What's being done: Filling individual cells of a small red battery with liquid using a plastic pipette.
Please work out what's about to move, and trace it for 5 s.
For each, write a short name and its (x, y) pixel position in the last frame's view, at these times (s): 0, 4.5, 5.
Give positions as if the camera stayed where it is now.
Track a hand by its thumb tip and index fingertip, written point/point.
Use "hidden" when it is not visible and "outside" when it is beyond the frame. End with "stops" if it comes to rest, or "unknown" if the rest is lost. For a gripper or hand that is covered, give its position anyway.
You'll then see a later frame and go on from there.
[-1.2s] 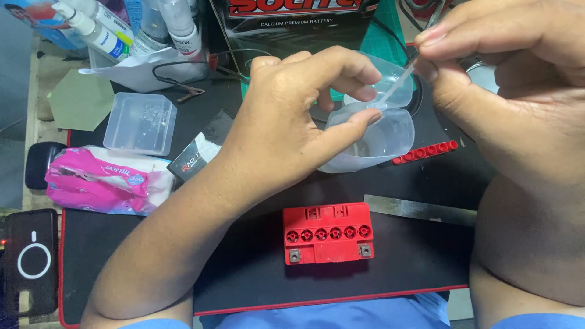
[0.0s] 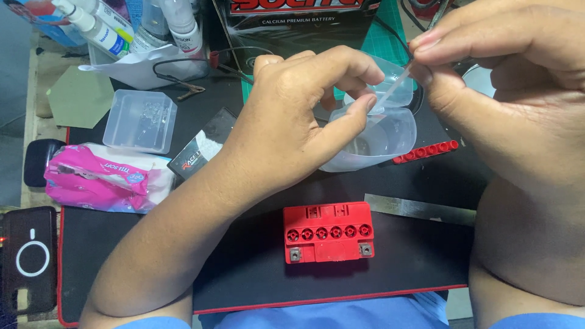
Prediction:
clear plastic syringe-style pipette: (376, 106) (366, 224) (366, 224)
left hand: (369, 104)/(378, 89) (348, 230)/(357, 222) (347, 229)/(355, 225)

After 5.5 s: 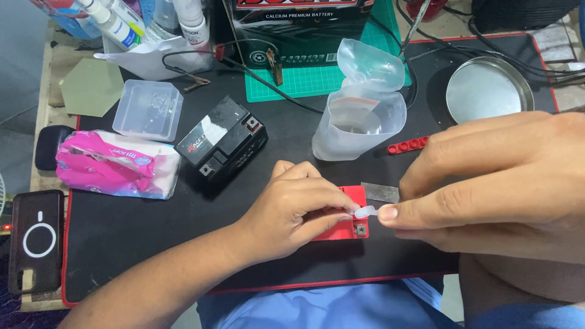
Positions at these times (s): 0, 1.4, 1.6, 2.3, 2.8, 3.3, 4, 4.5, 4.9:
clear plastic syringe-style pipette: (364, 212) (360, 217) (361, 217) (431, 165) (411, 77) (378, 77) (376, 81) (377, 84) (382, 83)
left hand: (346, 216)/(356, 210) (349, 217)/(357, 212) (349, 217)/(358, 213) (419, 174)/(434, 156) (413, 96)/(404, 46) (377, 86)/(382, 43) (377, 95)/(381, 62) (376, 99)/(379, 68) (376, 101)/(377, 71)
right hand: (406, 230)/(378, 218) (401, 239)/(368, 229) (399, 238)/(374, 229) unknown

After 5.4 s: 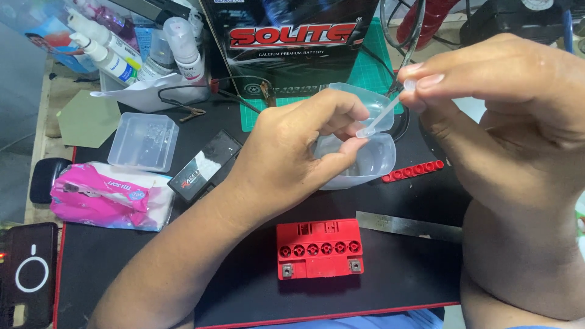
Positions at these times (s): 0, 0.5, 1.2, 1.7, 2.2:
left hand: (360, 146)/(359, 120) (363, 145)/(364, 114) (349, 135)/(365, 108) stops
right hand: (404, 88)/(425, 91) (392, 82)/(407, 75) (382, 86)/(395, 81) (377, 88)/(389, 87) (375, 89)/(388, 87)

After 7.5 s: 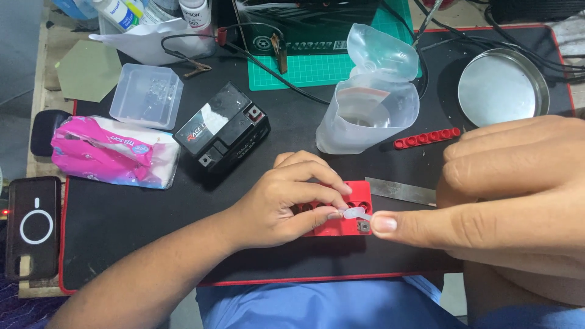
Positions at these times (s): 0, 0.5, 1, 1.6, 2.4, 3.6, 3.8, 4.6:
clear plastic syringe-style pipette: (354, 213) (353, 215) (350, 213) (347, 211) (350, 203) (396, 65) (387, 80) (393, 81)
left hand: (336, 211)/(344, 210) (338, 212)/(346, 212) (340, 210)/(349, 211) (340, 210)/(349, 211) (342, 209)/(347, 205) (395, 76)/(420, 9) (379, 92)/(414, 17) (392, 90)/(405, 50)

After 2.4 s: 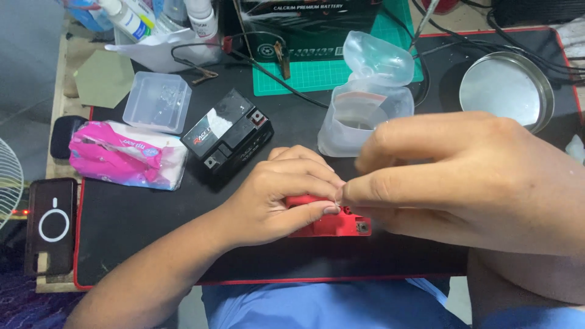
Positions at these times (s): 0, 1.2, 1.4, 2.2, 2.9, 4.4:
clear plastic syringe-style pipette: (339, 200) (381, 68) (374, 82) (380, 83) stops
left hand: (334, 207)/(339, 203) (381, 78)/(400, 15) (368, 94)/(396, 23) (380, 92)/(389, 54) (379, 93)/(380, 69) (379, 97)/(371, 73)
right hand: (366, 206)/(348, 201) (388, 77)/(390, 81) (382, 73)/(382, 78) (386, 67)/(390, 81) (390, 54)/(396, 62) (400, 47)/(409, 46)

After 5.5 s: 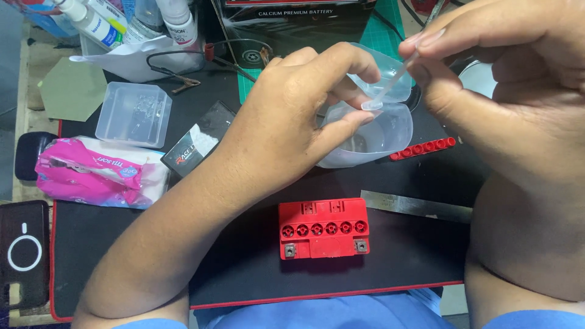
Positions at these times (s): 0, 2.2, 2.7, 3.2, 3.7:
clear plastic syringe-style pipette: (373, 105) hidden (330, 215) (325, 220) (321, 225)
left hand: (373, 114)/(367, 89) (318, 102)/(357, 90) (326, 102)/(358, 90) (322, 104)/(359, 90) (323, 106)/(359, 95)

